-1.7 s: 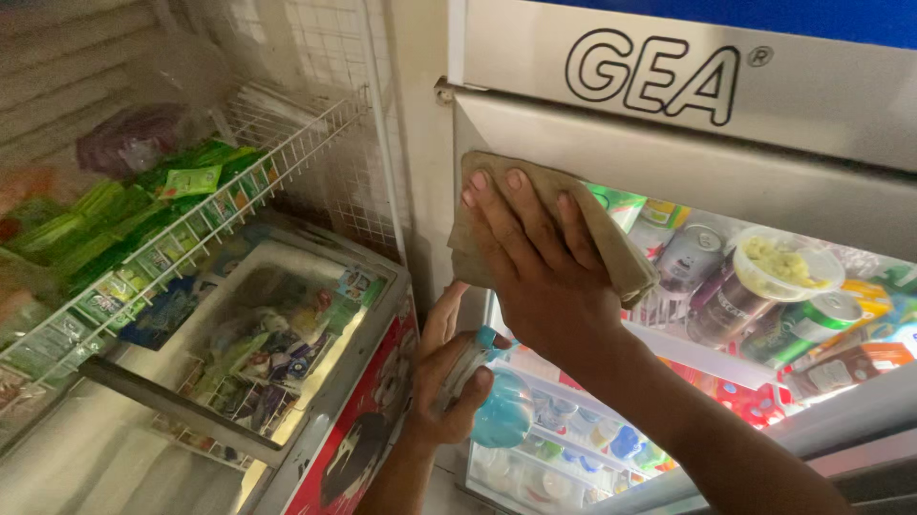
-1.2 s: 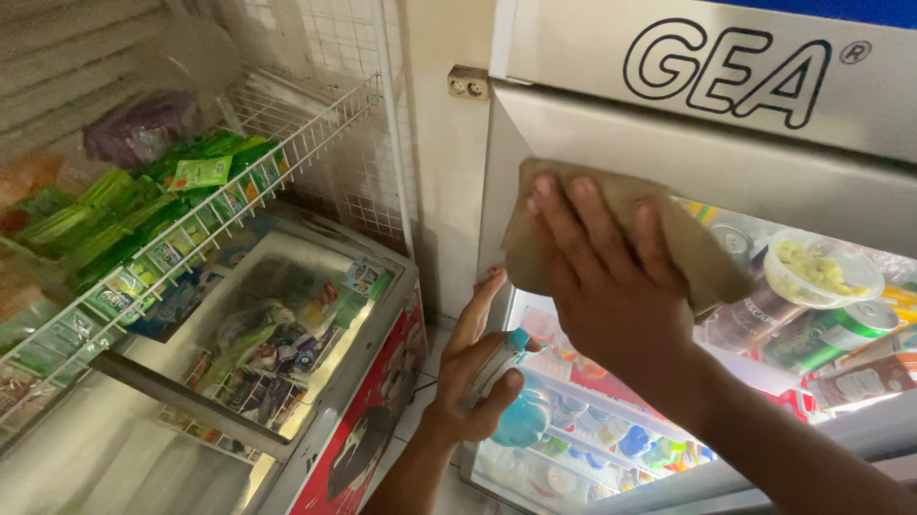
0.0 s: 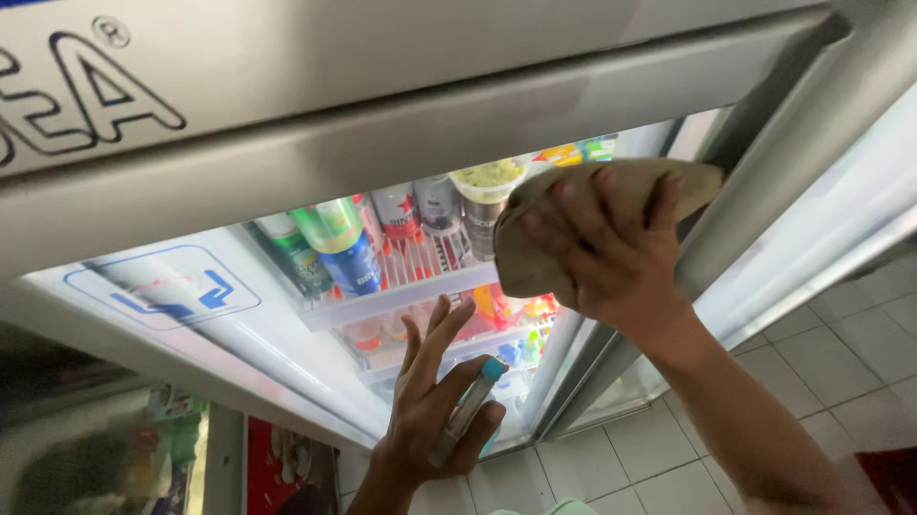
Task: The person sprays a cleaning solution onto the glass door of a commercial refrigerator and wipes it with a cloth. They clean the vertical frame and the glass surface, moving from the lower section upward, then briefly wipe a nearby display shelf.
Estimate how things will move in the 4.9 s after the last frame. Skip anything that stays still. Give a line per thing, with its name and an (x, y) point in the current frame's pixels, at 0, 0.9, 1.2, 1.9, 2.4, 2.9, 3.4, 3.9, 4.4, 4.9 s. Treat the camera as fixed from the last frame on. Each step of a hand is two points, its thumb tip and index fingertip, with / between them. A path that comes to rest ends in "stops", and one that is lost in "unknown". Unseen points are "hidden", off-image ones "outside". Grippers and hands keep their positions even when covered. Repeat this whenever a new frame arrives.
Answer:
folded olive-tan cloth: (595, 222) (442, 245) (252, 306) (260, 346) (209, 365) (443, 325) (598, 300) (398, 332) (330, 376) (326, 402)
blue spray bottle: (477, 408) (401, 472) outside outside outside (409, 505) (536, 442) outside outside outside
left hand: (497, 399)/(491, 363) (400, 454)/(396, 405) (266, 511)/(282, 455) outside/(227, 492) outside/(252, 493) (398, 511)/(418, 447) (558, 432)/(556, 396) outside/(385, 469) outside/(280, 501) outside/(260, 511)
right hand: (532, 252)/(526, 215) (416, 292)/(369, 245) (252, 350)/(169, 323) (248, 399)/(177, 385) (227, 457)/(139, 459) (429, 364)/(354, 366) (581, 320)/(576, 278) (380, 383)/(348, 335) (315, 413)/(259, 399) (313, 449)/(266, 449)

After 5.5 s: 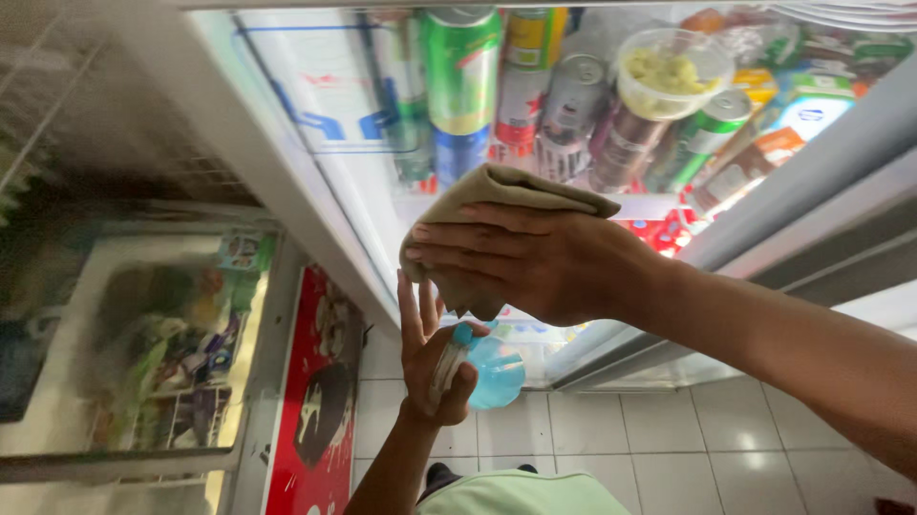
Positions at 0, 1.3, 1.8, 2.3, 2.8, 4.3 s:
folded olive-tan cloth: (494, 229) (625, 256) (505, 271) (475, 272) (745, 280) (685, 299)
blue spray bottle: (483, 368) (527, 386) (392, 356) (416, 372) (526, 394) (581, 368)
left hand: (467, 362)/(484, 327) (535, 377)/(536, 341) (409, 352)/(405, 322) (425, 368)/(433, 335) (545, 390)/(547, 364) (592, 355)/(594, 336)
right hand: (477, 282)/(419, 248) (566, 279)/(593, 232) (483, 288)/(449, 275) (453, 293)/(421, 274) (674, 285)/(715, 257) (659, 293)/(681, 275)

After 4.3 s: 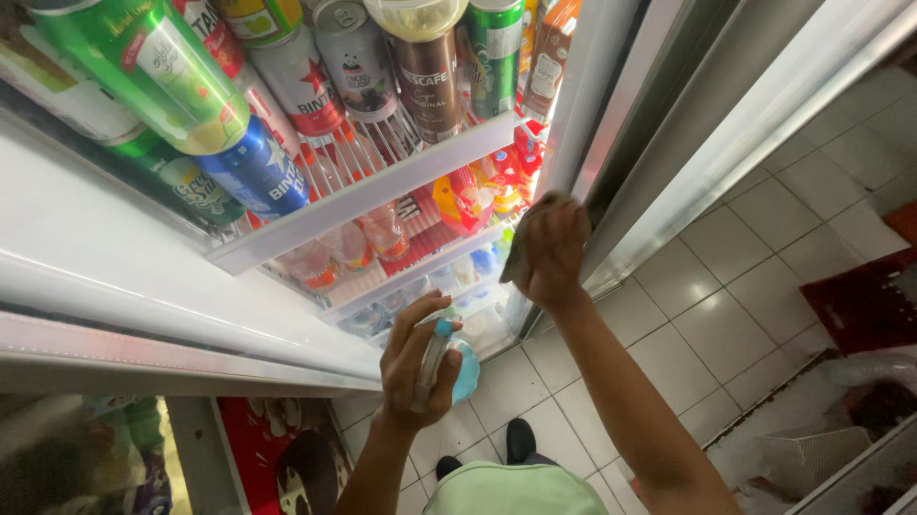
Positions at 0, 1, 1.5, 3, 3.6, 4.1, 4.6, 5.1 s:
folded olive-tan cloth: (539, 236) (337, 365) (312, 325) (510, 292) (519, 284) (308, 388) (333, 365) (387, 351)
blue spray bottle: (451, 362) (258, 501) outside (418, 413) (417, 411) (263, 508) (282, 488) (369, 448)
left hand: (456, 344)/(454, 321) (233, 492)/(250, 446) (247, 499)/(262, 462) (420, 406)/(424, 375) (419, 409)/(424, 378) (242, 514)/(257, 468) (262, 487)/(278, 446) (358, 440)/(358, 410)
right hand: (514, 240)/(524, 215) (338, 382)/(296, 382) (307, 362)/(273, 341) (474, 305)/(502, 272) (477, 305)/(517, 268) (300, 420)/(266, 410) (330, 392)/(297, 379) (398, 374)/(357, 383)

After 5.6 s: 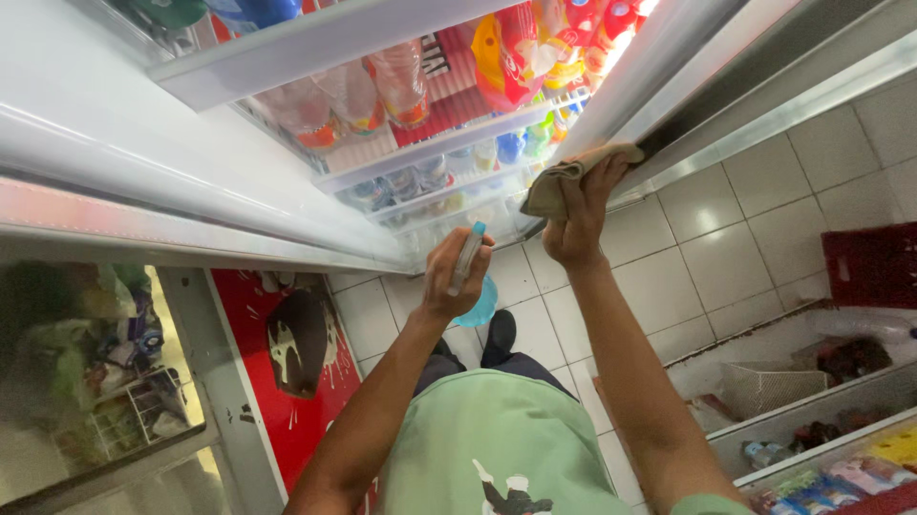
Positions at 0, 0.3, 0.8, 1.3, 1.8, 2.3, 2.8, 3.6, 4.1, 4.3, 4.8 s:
folded olive-tan cloth: (573, 179) (581, 198) (411, 249) (555, 180) (407, 242) (406, 244) (502, 218) (510, 232) (511, 227) (552, 207) (492, 236)
blue spray bottle: (473, 280) (472, 285) (366, 312) (392, 308) (338, 330) (362, 323) (405, 310) (448, 313) (450, 310) (450, 303) (415, 310)
left hand: (489, 244)/(486, 240) (492, 250)/(484, 249) (370, 293)/(359, 273) (403, 303)/(403, 280) (325, 329)/(345, 301) (367, 323)/(370, 296) (416, 314)/(414, 293) (459, 309)/(459, 291) (465, 304)/(463, 285) (467, 306)/(463, 287) (427, 303)/(433, 282)
right hand: (560, 198)/(565, 162) (567, 222)/(585, 184) (399, 274)/(390, 252) (507, 201)/(527, 177) (386, 272)/(375, 255) (375, 276)/(377, 252) (473, 227)/(468, 217) (483, 258)/(510, 227) (487, 251)/(514, 217) (521, 218)/(549, 193) (466, 246)/(496, 221)

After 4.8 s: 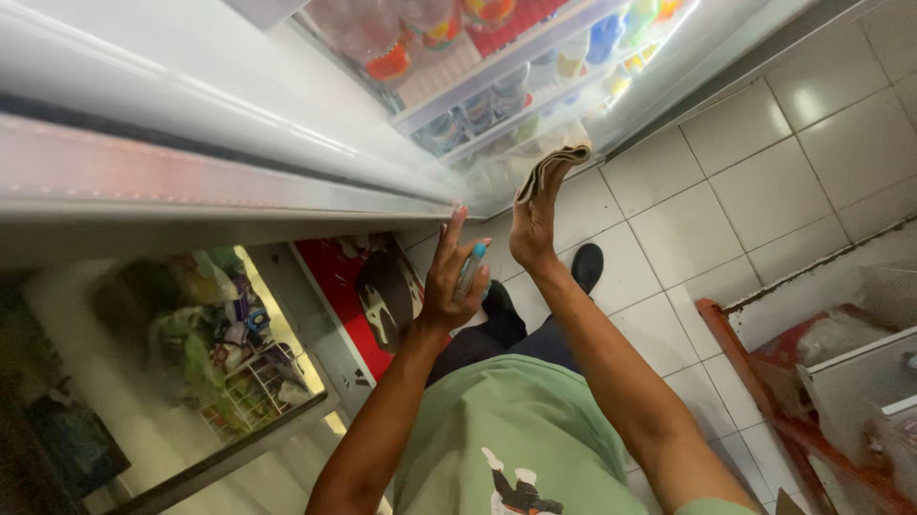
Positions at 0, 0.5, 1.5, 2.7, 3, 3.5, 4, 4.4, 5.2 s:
folded olive-tan cloth: (549, 172) (490, 193) (547, 209) (480, 217) (525, 208) (517, 225) (692, 307) (897, 416) outside
blue spray bottle: (471, 273) (458, 285) (515, 287) (461, 289) (487, 291) (494, 282) (596, 358) (791, 433) outside
left hand: (484, 263)/(487, 240) (470, 275)/(463, 252) (527, 284)/(525, 265) (471, 284)/(473, 260) (502, 289)/(504, 266) (508, 280)/(509, 257) (616, 344)/(627, 327) (853, 421)/(888, 385) outside
right hand: (520, 189)/(551, 152) (472, 233)/(455, 217) (529, 221)/(526, 211) (476, 247)/(460, 234) (521, 229)/(515, 197) (517, 239)/(510, 234) (710, 306)/(704, 298) outside outside

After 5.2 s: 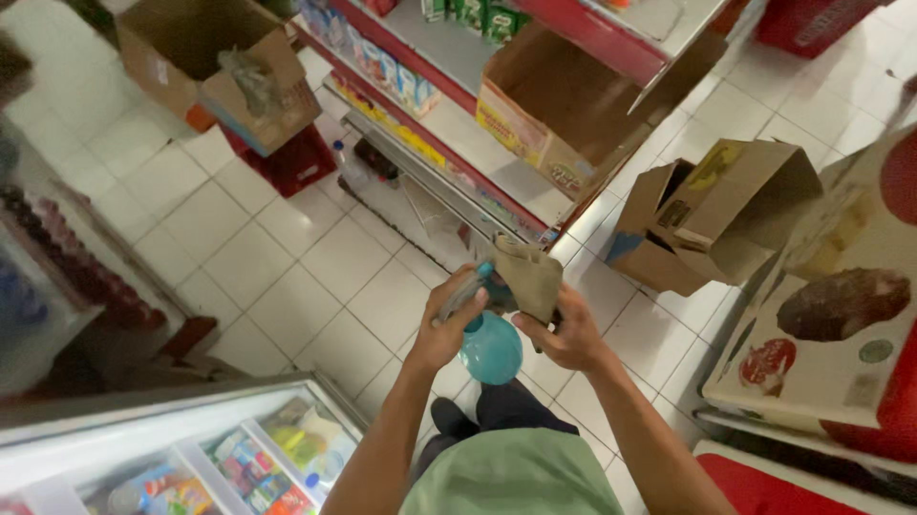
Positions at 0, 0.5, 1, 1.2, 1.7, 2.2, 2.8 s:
folded olive-tan cloth: (529, 278) (540, 138) (597, 86) (698, 102) (726, 109) (767, 142) (779, 179)
blue spray bottle: (487, 333) (486, 204) (521, 115) (552, 87) (570, 71) (606, 69) (591, 71)
left hand: (486, 292)/(492, 279) (488, 165)/(504, 152) (552, 77)/(556, 76) (596, 49)/(597, 51) (595, 49)/(616, 31) (623, 84)/(658, 18) (611, 70)/(636, 31)
right hand: (517, 318)/(516, 291) (545, 169)/(546, 148) (585, 123)/(598, 107) (663, 119)/(705, 87) (670, 121)/(717, 87) (722, 135)/(793, 125) (726, 162)/(787, 140)

